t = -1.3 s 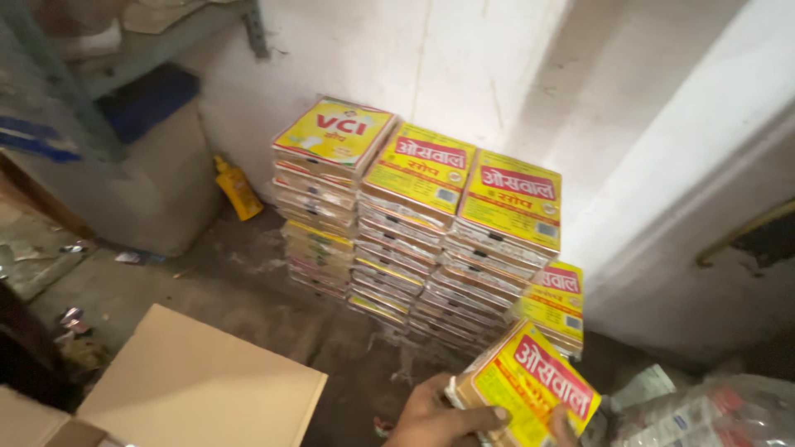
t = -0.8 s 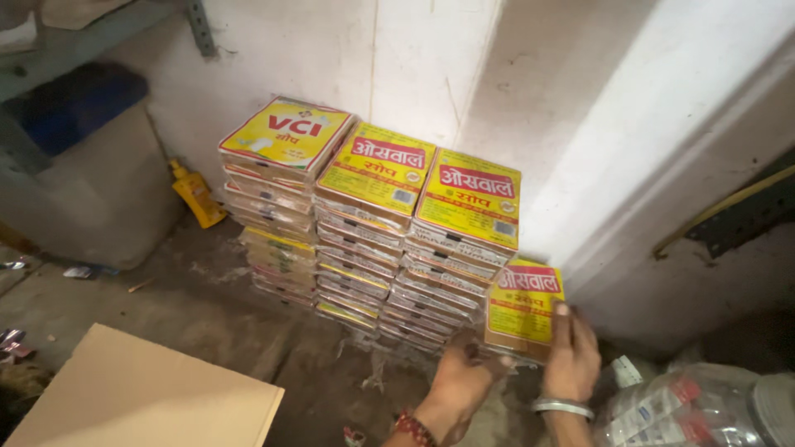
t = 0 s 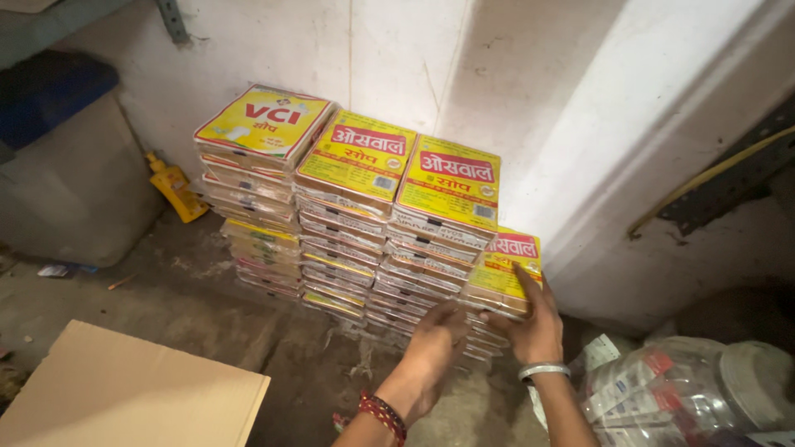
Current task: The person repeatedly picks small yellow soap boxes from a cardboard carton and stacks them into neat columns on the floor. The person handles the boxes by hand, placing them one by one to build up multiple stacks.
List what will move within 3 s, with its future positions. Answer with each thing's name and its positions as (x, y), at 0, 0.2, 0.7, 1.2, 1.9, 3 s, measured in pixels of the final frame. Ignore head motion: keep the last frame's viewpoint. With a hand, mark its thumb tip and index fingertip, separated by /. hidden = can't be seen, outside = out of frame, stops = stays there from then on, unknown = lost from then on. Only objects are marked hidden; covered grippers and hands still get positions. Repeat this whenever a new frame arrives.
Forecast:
left hand: (466, 329)/(461, 305) (438, 326)/(442, 310) (125, 410)/(142, 385) outside outside outside/(78, 395)
right hand: (483, 318)/(518, 264) (466, 328)/(543, 287) outside outside outside (159, 437)/(146, 398)

